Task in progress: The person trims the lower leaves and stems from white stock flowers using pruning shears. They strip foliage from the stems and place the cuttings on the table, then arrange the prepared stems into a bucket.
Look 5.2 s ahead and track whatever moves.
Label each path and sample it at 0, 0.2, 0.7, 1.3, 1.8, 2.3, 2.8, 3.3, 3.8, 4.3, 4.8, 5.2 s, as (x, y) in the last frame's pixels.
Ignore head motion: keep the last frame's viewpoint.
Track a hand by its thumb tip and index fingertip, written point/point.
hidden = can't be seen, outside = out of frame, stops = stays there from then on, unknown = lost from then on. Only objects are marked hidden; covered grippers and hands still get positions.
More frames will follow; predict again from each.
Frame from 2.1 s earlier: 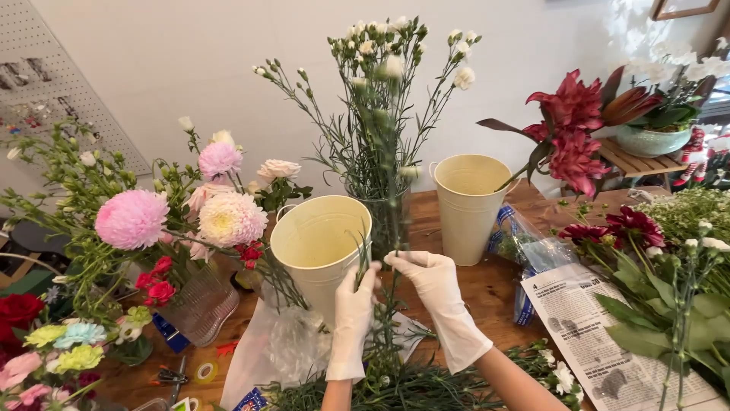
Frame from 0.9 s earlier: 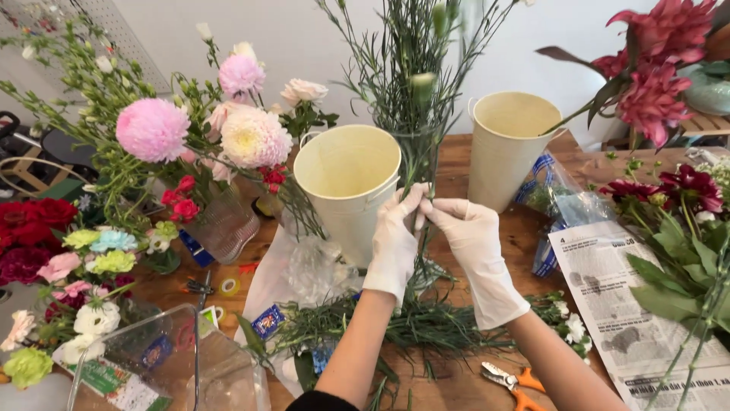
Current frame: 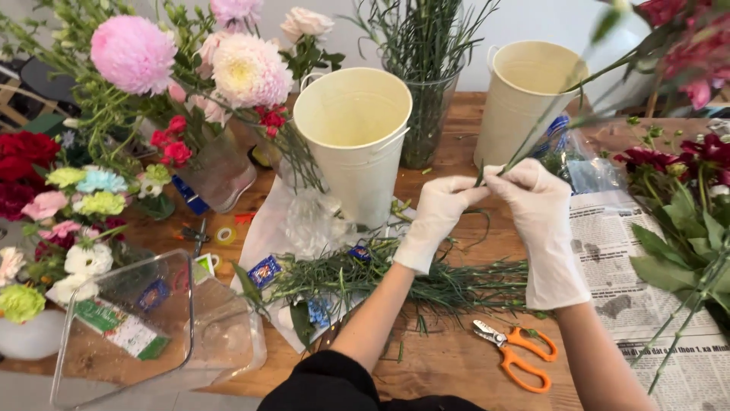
white carnation stem: (502, 171) (526, 171) (554, 176) (570, 208) (552, 205) (587, 215) (558, 214) (561, 224) (566, 219) (558, 220) (557, 228) (563, 218)
left hand: (493, 191)/(488, 183) (440, 183)/(456, 186) (493, 217)/(494, 209) (431, 183)/(436, 189) (489, 232)/(482, 206) (397, 200)/(391, 215) (478, 234)/(471, 254) (442, 215)/(443, 220) (399, 224)/(382, 195) (465, 232)/(453, 233) (387, 212)/(390, 205) (361, 204)/(344, 210)
right hand: (485, 178)/(494, 180) (493, 177)/(494, 179) (549, 168)/(541, 179) (547, 199)/(530, 204) (511, 206)/(498, 210) (576, 211)/(564, 214) (529, 217)/(517, 215) (531, 227)/(525, 223) (553, 214)/(553, 214) (519, 219)/(517, 212) (513, 224)/(510, 221) (556, 216)/(552, 210)

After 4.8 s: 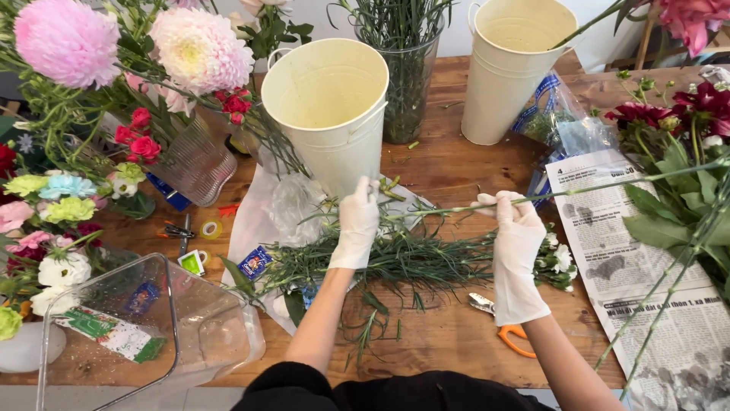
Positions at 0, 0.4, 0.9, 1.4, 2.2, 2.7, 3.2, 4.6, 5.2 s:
white carnation stem: (547, 196) (554, 185) (557, 186) (579, 192) (574, 197) (586, 201) (723, 223) (690, 258) hidden
white carnation stem with green buds: hidden hidden hidden hidden hidden hidden hidden (412, 235) (455, 191)
left hand: (373, 193)/(376, 185) (345, 187)/(329, 194) (417, 228)/(417, 242) (347, 220)/(332, 198) (399, 207)/(406, 202) (423, 240)/(432, 218) (351, 215)/(351, 212) (393, 244)/(399, 238) (399, 212)/(404, 201)
right hand: (502, 196)/(499, 193) (546, 183)/(542, 178) (548, 185)/(543, 182) (606, 178)/(598, 171) (588, 189)/(581, 181) (590, 193)/(589, 200) (719, 229)/(710, 221) (582, 252)/(584, 242) (492, 180)/(486, 161)

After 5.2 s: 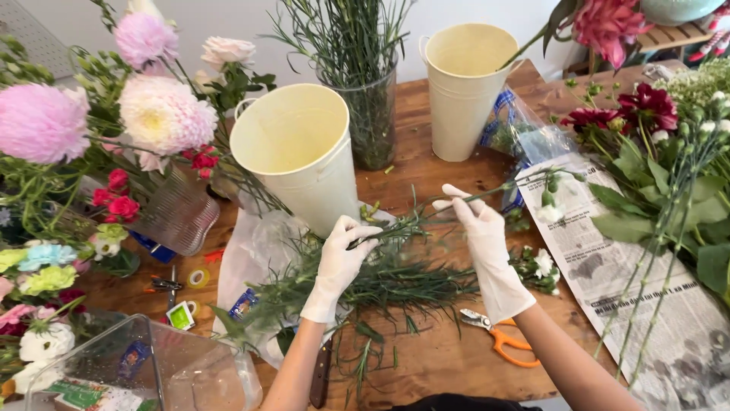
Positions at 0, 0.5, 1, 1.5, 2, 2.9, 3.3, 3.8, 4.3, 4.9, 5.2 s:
white carnation stem with green buds: (428, 213) (409, 195) (412, 217) (417, 216) (416, 224) (437, 191) (398, 270) (398, 270) (398, 270) (403, 259) (416, 215)
handful of stripped green leaves: hidden hidden hidden hidden hidden (344, 262) (320, 220) (325, 208) (314, 247) (303, 246) (303, 246)
left hand: (375, 241)/(379, 230) (392, 192)/(397, 191) (382, 197)/(361, 176) (461, 147)/(462, 103) (431, 140)/(426, 130) (362, 265)/(355, 251) (314, 206)/(315, 200) (352, 218)/(319, 194) (330, 276)/(334, 248) (392, 269)/(388, 267) (381, 238)/(379, 236)
right hand: (457, 201)/(449, 184) (410, 185)/(414, 169) (410, 191)/(417, 185) (417, 197)/(421, 192) (419, 200)/(422, 193) (479, 161)/(480, 163) (396, 242)/(396, 242) (360, 301)/(349, 283) (407, 287)/(399, 286) (442, 273)/(432, 271) (419, 215)/(421, 211)

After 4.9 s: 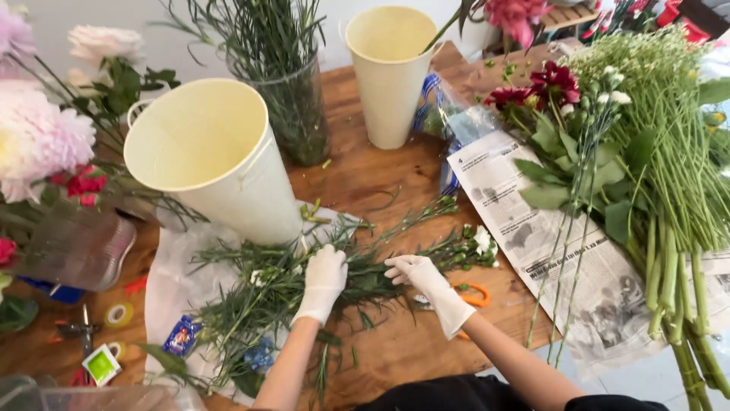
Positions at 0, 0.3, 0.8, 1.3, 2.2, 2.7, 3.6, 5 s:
white carnation stem with green buds: (354, 253) (361, 208) (353, 176) (349, 176) (345, 195) (403, 163) (308, 165) (314, 154)
left hand: (345, 265)/(340, 263) (328, 237)/(325, 235) (350, 213)/(328, 174) (327, 182)/(339, 189) (336, 210)/(339, 214) (233, 259)/(256, 266) (306, 142)/(322, 156) (302, 87)/(275, 63)
right hand: (395, 261)/(385, 261) (364, 208)/(366, 203) (342, 181)/(341, 169) (337, 183)/(337, 174) (340, 198)/(333, 190) (395, 158)/(388, 167) (305, 197)/(305, 188) (311, 189)/(309, 179)

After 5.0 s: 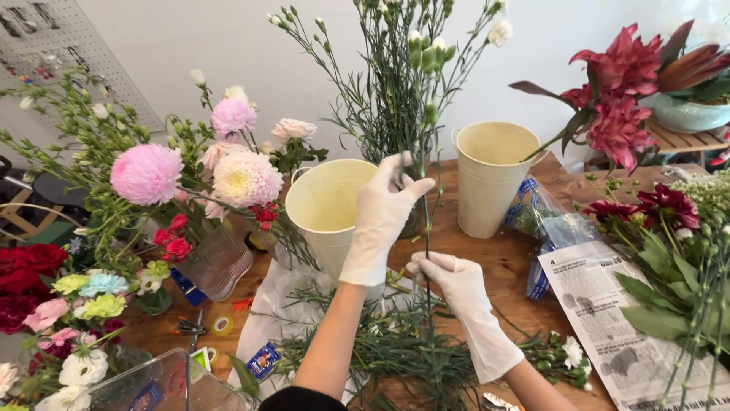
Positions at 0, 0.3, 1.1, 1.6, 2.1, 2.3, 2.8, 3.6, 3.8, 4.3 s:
white carnation stem with green buds: (428, 234) (426, 228) (431, 226) (435, 217) (467, 236) (452, 254) (456, 255) (476, 275) (503, 273) (522, 275)
left hand: (429, 183)/(413, 164) (436, 172)/(418, 186) (421, 171)/(431, 157) (428, 179)/(413, 185) (436, 289)/(409, 238) (440, 267)/(442, 260) (442, 262)/(441, 264) (444, 300)/(441, 309) (425, 288)/(422, 298) (430, 308)/(413, 267)
right hand: (416, 261)/(415, 253) (420, 242)/(422, 232) (427, 241)/(419, 241) (434, 239)/(428, 233) (454, 237)/(457, 226) (439, 260)/(443, 244) (443, 260)/(446, 248) (458, 272)/(459, 267) (488, 269)/(491, 269) (515, 265)/(520, 278)

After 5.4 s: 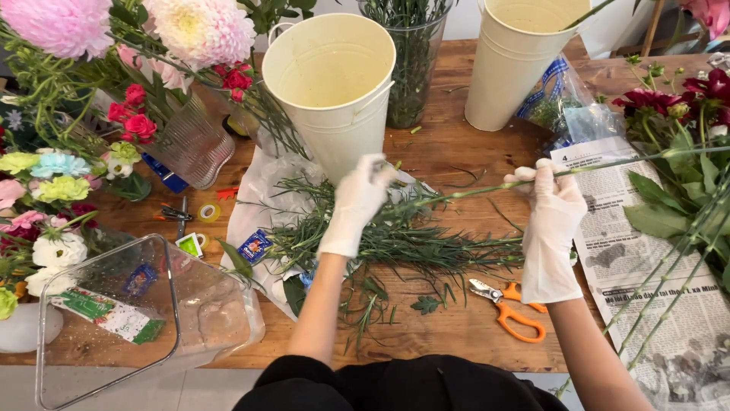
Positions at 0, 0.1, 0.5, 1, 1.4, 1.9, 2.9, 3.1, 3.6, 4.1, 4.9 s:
white carnation stem with green buds: (559, 174) (556, 173) (580, 173) (602, 175) (606, 172) (634, 184) (664, 195) (663, 190) (650, 189) (695, 261) (695, 261)
leafy white carnation stem: (428, 249) (428, 249) (428, 249) (428, 249) (428, 249) (428, 249) (428, 249) (428, 249) (428, 249) (426, 249) (421, 209)
left hand: (400, 173)/(391, 161) (438, 209)/(428, 161) (444, 198)/(432, 204) (344, 178)/(335, 181) (469, 252)/(488, 195) (399, 189)/(399, 189) (440, 221)/(426, 243) (372, 198)/(356, 206) (488, 229)/(494, 242) (411, 268)/(412, 250) (405, 210)/(405, 209)
right hand: (545, 163)/(541, 160) (541, 164)/(537, 161) (569, 163)/(566, 169) (617, 154)/(614, 168) (590, 161)/(587, 179) (648, 172)/(644, 159) (702, 183)/(706, 162) outside (676, 173)/(674, 164) outside (660, 275)/(681, 282)

